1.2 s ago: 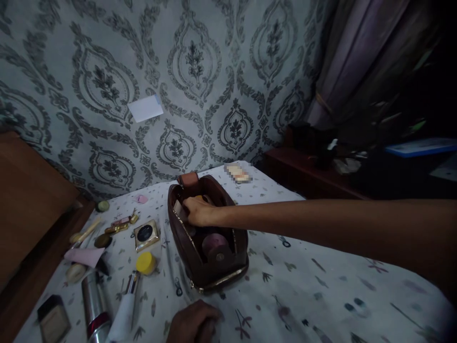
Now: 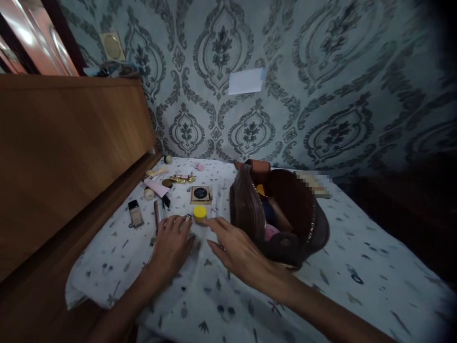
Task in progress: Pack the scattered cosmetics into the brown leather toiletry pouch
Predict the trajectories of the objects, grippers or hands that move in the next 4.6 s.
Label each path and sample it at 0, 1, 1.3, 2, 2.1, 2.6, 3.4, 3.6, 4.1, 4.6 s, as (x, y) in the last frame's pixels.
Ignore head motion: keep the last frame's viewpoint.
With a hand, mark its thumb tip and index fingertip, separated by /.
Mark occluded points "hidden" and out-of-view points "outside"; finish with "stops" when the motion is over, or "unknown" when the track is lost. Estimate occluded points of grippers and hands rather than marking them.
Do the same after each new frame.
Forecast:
white bottle with silver cap: hidden (171, 225) (184, 233) (310, 261) (354, 249) (329, 199) (269, 201) (268, 201) (265, 203) (261, 204)
left hand: (189, 235)/(192, 224) (170, 232)/(169, 221) (180, 246)/(178, 227) (233, 274)/(228, 243) (234, 273)/(233, 249) (234, 276)/(240, 266) (244, 271)/(252, 269) stops
right hand: (211, 240)/(199, 225) (200, 223)/(199, 210) (201, 220)/(194, 220) (337, 249)/(313, 242) (400, 237)/(364, 227) (335, 186)/(324, 187) (268, 204)/(258, 202) (268, 204)/(257, 202) (267, 207)/(259, 209) (264, 208)/(257, 210)

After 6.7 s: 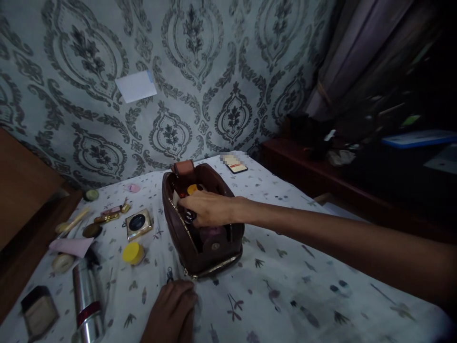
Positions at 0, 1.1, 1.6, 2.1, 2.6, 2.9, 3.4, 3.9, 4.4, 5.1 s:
small round cream-colored jar: (63, 263) (63, 263) (63, 263) (63, 263) (61, 260) (58, 257) (104, 247) (121, 256) stops
small round cream-colored jar: (62, 229) (62, 229) (62, 229) (62, 229) (62, 229) (62, 229) (62, 229) hidden hidden (88, 218)
left hand: (184, 304)/(196, 298) (186, 305)/(198, 299) (188, 311)/(196, 304) (135, 299)/(147, 290) (58, 268)/(59, 254) (61, 260)/(61, 250) (102, 258)/(101, 248) (79, 239)/(85, 234) (73, 216)/(69, 215) (89, 216)/(95, 211)
right hand: (196, 221)/(188, 218) (191, 213)/(191, 213) (175, 238)/(180, 249) (136, 268)/(128, 263) (132, 267)/(124, 247) (133, 265)/(126, 246) (133, 265)/(124, 246) (137, 262)/(127, 245) stops

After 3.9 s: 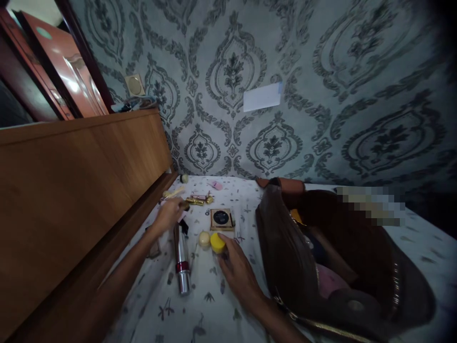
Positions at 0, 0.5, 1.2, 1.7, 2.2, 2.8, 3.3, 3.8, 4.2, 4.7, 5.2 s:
small round cream-colored jar: hidden hidden (190, 197) (205, 221) stops
flat round jar with black lid: (184, 206) (184, 206) (184, 206) (187, 203) (191, 200) (194, 201) (195, 212) stops
pale green jar with dark lid: (184, 178) (184, 178) (184, 178) (184, 178) (184, 178) (184, 178) (184, 178) (184, 178) (185, 178) (188, 179) (198, 186)
left hand: (182, 209)/(185, 208) (174, 190)/(171, 188) (193, 196)/(194, 194) (194, 209)/(193, 209) (193, 202)/(192, 194) (197, 208)/(194, 198) (197, 216)/(198, 207) unknown
right hand: (223, 256)/(218, 235) (224, 255)/(218, 235) (224, 256)/(218, 235) (225, 256)/(218, 235) (225, 258)/(218, 235) stops

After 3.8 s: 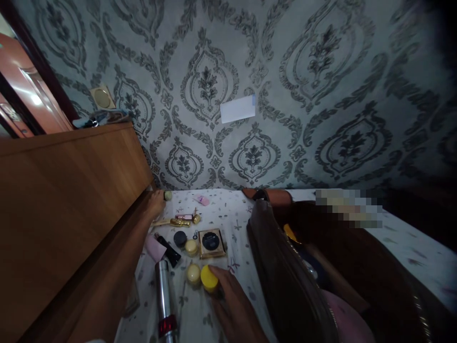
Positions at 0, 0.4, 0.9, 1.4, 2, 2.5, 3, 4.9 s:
pale green jar with dark lid: (168, 195) (168, 195) (171, 196) (182, 202) (180, 206) (200, 237) (223, 304) (327, 268)
right hand: (220, 298)/(208, 269) (223, 303)/(208, 268) (224, 302)/(208, 268) (222, 300)/(209, 268) (219, 299)/(210, 266) (213, 299)/(214, 263) (212, 328)/(220, 268) (330, 275)/(305, 248)

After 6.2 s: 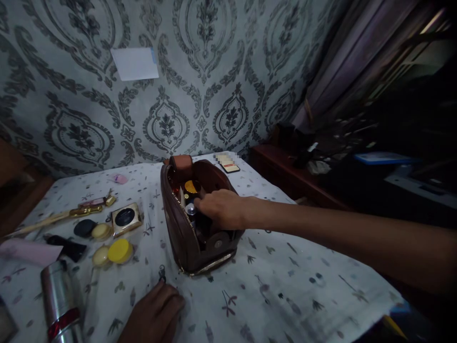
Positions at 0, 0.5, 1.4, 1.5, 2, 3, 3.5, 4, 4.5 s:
left hand: (173, 304)/(185, 307) (172, 306)/(184, 308) (177, 284)/(183, 286) (176, 284)/(182, 285) (176, 284)/(183, 286) (176, 287)/(182, 285) (175, 287)/(183, 290) (162, 275)/(167, 278) (163, 279)/(172, 267)
right hand: (211, 226)/(200, 210) (213, 224)/(200, 207) (205, 232)/(206, 220) (204, 232)/(205, 220) (207, 233)/(204, 218) (240, 274)/(214, 274) (223, 263)/(210, 255) (136, 279)/(138, 286) (114, 262)/(115, 243)

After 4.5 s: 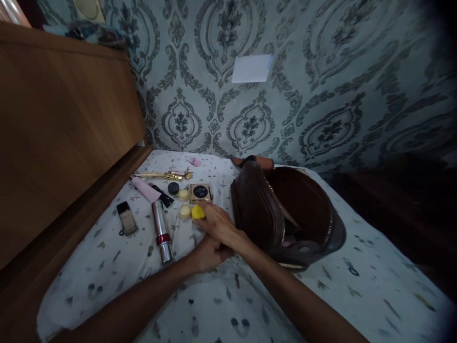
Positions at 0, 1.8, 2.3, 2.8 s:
white jar with bright yellow lid: (198, 213) (219, 237) (282, 264) (330, 271)
right hand: (197, 220)/(197, 208) (220, 246)/(214, 224) (299, 277)/(274, 248) (349, 271)/(320, 256)

